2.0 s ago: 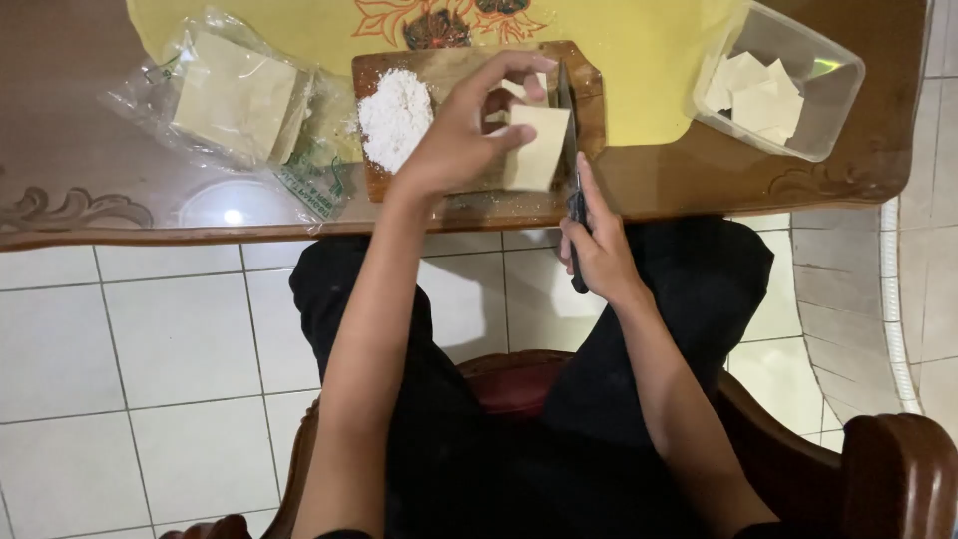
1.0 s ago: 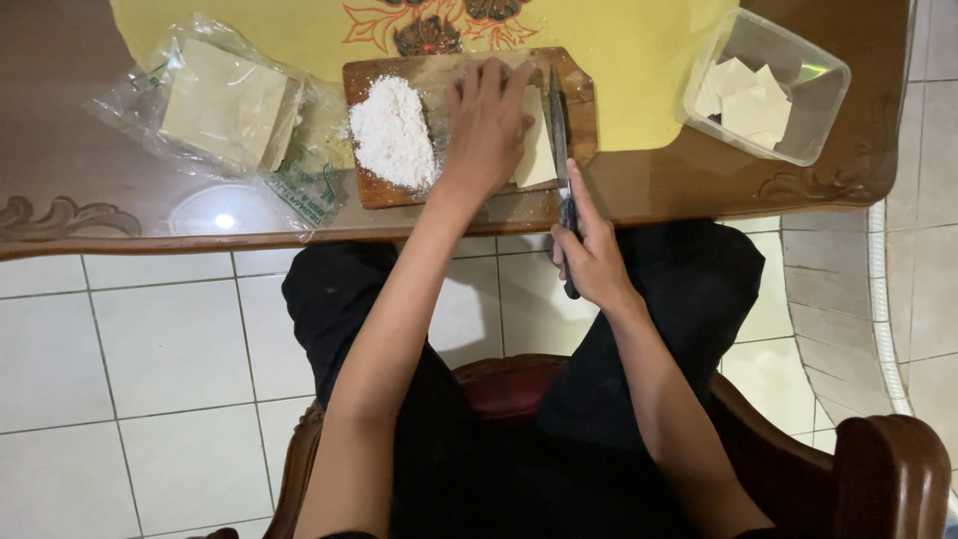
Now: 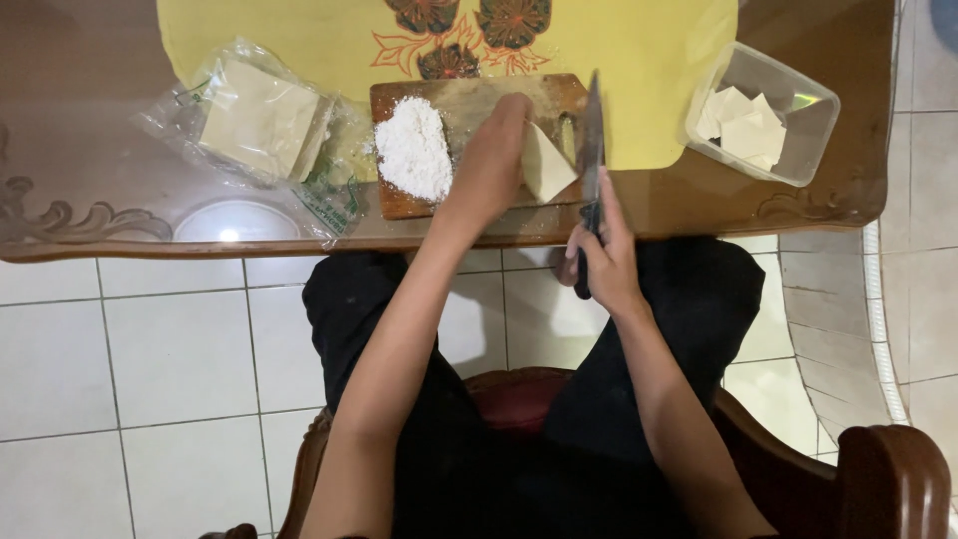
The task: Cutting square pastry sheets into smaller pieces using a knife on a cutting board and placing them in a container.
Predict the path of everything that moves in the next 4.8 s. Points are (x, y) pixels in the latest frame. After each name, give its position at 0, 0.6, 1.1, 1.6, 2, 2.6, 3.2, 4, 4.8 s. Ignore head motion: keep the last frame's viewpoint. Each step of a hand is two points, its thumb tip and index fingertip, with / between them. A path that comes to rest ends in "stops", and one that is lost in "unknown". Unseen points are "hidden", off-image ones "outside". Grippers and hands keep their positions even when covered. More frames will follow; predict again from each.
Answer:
kitchen knife with black handle: (590, 183) (592, 180) (577, 187) (573, 193) (582, 195) (576, 192) (571, 192) (571, 186) (531, 182)
stack of cut pastry pieces: (545, 162) (539, 147) (534, 149) (530, 149) (533, 156) (522, 145) (524, 142) (510, 143) (510, 143)
left hand: (511, 152)/(528, 135) (493, 166)/(521, 138) (499, 164)/(523, 149) (507, 167)/(532, 150) (499, 169)/(529, 153) (521, 174)/(512, 124) (515, 164)/(508, 127) (515, 196)/(510, 164) (515, 215)/(512, 172)
right hand: (580, 229)/(605, 168) (582, 229)/(602, 169) (572, 238)/(585, 178) (571, 243)/(577, 184) (577, 238)/(582, 179) (570, 235)/(581, 177) (568, 234)/(577, 178) (568, 236)/(577, 178) (542, 238)/(534, 190)

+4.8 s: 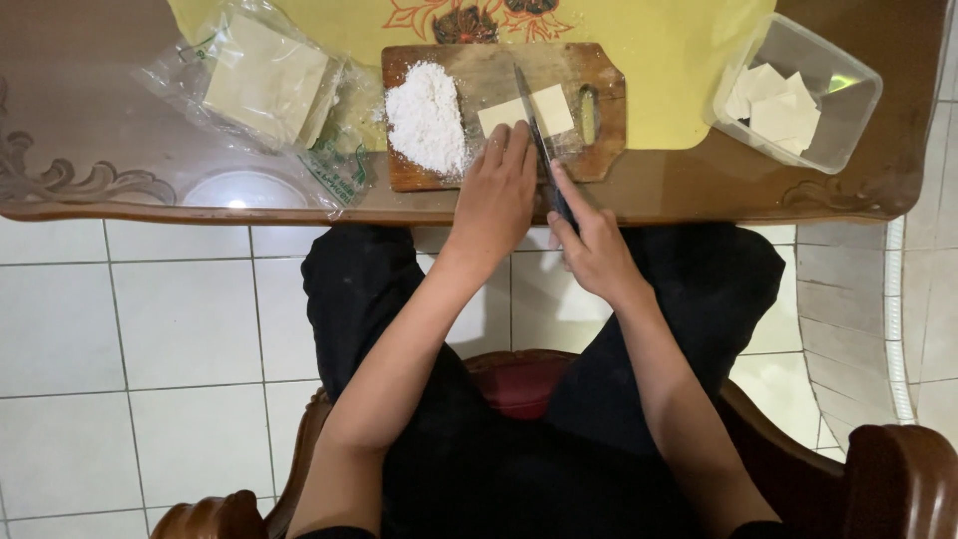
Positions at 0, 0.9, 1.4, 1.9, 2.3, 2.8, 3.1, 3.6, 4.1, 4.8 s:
kitchen knife with black handle: (548, 157) (549, 168) (544, 155) (547, 156) (543, 146) (540, 139) (555, 176) (546, 150) (615, 178) (595, 178)
left hand: (529, 192)/(528, 146) (528, 191)/(527, 150) (524, 186)/(529, 150) (522, 189)/(529, 147) (527, 185)/(533, 147) (530, 187)/(531, 146) (528, 187)/(528, 142) (524, 196)/(529, 141) (507, 143)/(509, 95) (502, 138)/(534, 80)
right hand: (556, 216)/(550, 166) (561, 224)/(555, 176) (555, 212)/(549, 166) (561, 211)/(552, 160) (558, 205)/(549, 159) (552, 195)/(546, 147) (570, 231)/(560, 184) (559, 204)/(551, 153) (615, 226)/(631, 173) (597, 222)/(606, 168)

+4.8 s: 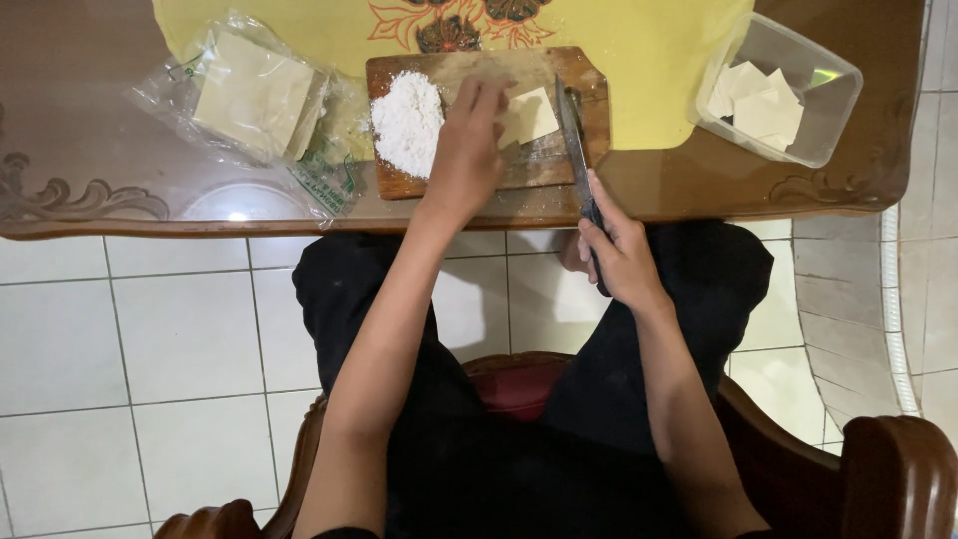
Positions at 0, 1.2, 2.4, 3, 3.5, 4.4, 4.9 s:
kitchen knife with black handle: (581, 180) (580, 178) (579, 187) (578, 190) (577, 187) (574, 188) (620, 154)
stack of cut pastry pieces: (528, 117) (542, 119) (555, 140) (553, 148) (552, 143) (548, 139) (559, 146)
left hand: (488, 143)/(516, 86) (512, 140)/(546, 58) (552, 148)/(571, 99) (551, 147)/(576, 106) (545, 143)/(573, 105) (533, 150)/(562, 108) (559, 151)/(573, 107)
right hand: (584, 223)/(591, 170) (581, 223)/(589, 169) (578, 228)/(585, 173) (581, 232)/(580, 182) (578, 229)/(578, 179) (575, 232)/(575, 182) (592, 195)/(659, 133)

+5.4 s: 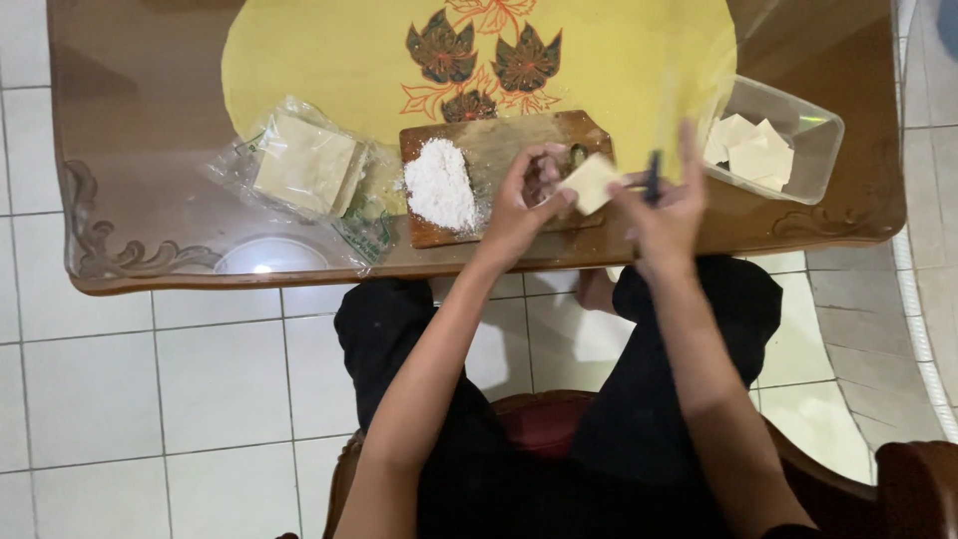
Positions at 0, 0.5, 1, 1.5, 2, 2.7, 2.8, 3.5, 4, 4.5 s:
kitchen knife with black handle: (659, 150) (948, 121) (796, 116) (568, 91) stops
stack of cut pastry pieces: (590, 184) (873, 103) (750, 150) stops
whole square pastry sheet: (304, 165) (304, 165) (304, 165) (304, 165) (304, 165) (305, 152) (306, 152) (305, 153) (310, 154) (466, 156)
left hand: (575, 193)/(563, 149) (543, 174)/(529, 144) (511, 166)/(505, 144) (379, 195)/(382, 193) (349, 193)/(313, 151) (327, 188)/(314, 175) (327, 185)/(317, 176) (327, 195)/(324, 191) (328, 192)/(331, 192) (414, 156)/(417, 154)
right hand: (609, 185)/(688, 126) (894, 120)/outside (739, 140)/(816, 116) (557, 149)/(586, 93) stops

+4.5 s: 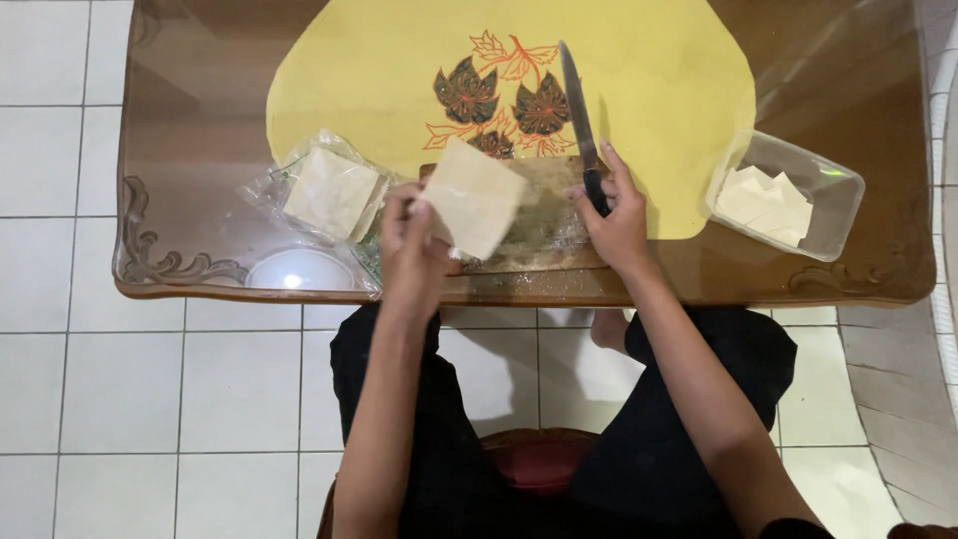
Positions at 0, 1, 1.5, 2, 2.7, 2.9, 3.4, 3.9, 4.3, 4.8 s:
kitchen knife with black handle: (584, 135) (614, 141) (610, 145) (636, 141) (504, 242) (502, 240) (501, 239) (505, 237) (513, 222) (511, 240)
whole square pastry sheet: (473, 198) (560, 212) (555, 224) (531, 210) (475, 192) (474, 192) (472, 192) (472, 194) (474, 194) (482, 198)
left hand: (425, 194)/(427, 193) (454, 203)/(533, 183) (534, 235)/(561, 202) (515, 216)/(533, 184) (467, 215)/(480, 159) (464, 215)/(478, 160) (463, 221)/(476, 168) (464, 217)/(474, 164) (468, 221)/(475, 169) (479, 227)/(488, 177)
right hand: (571, 193)/(599, 145) (584, 198)/(620, 142) (576, 196)/(611, 137) (609, 183)/(630, 140) (533, 265)/(513, 236) (533, 264)/(506, 239) (529, 263)/(502, 241) (530, 254)/(504, 232) (545, 249)/(520, 224) (534, 262)/(510, 240)

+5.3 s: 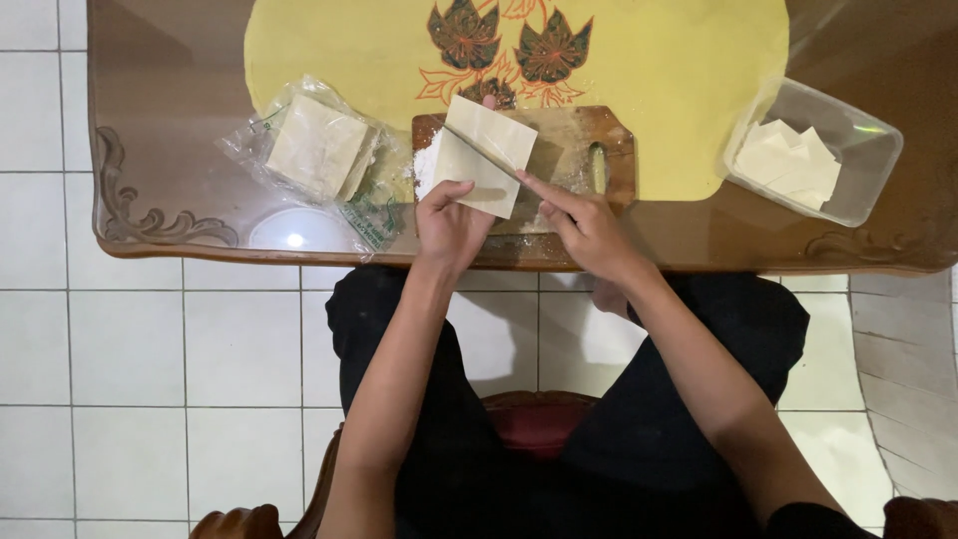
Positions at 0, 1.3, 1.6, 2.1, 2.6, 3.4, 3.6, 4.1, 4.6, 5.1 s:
kitchen knife with black handle: (522, 183) (508, 207) (528, 182) (534, 175) (521, 173) (517, 170) (506, 203) (520, 186) (524, 167) (524, 177)
whole square pastry sheet: (482, 156) (483, 164) (486, 164) (483, 163) (480, 157) (487, 172) (484, 174) (489, 177) stops
left hand: (471, 175)/(487, 127) (480, 186)/(496, 142) (474, 190)/(490, 146) (471, 189)/(487, 148) (469, 182)/(483, 138) (477, 190)/(496, 148) (477, 184)/(497, 140) (481, 189)/(500, 148) (484, 202)/(501, 165) (483, 201)/(501, 166)
right hand: (547, 207)/(522, 178) (523, 227)/(497, 200) (544, 201)/(517, 167) (552, 201)/(527, 168) (545, 199)/(521, 168) (545, 198)/(519, 165) (521, 223)/(496, 195) (531, 208)/(507, 176) (547, 195)/(524, 162) (538, 196)/(518, 167)

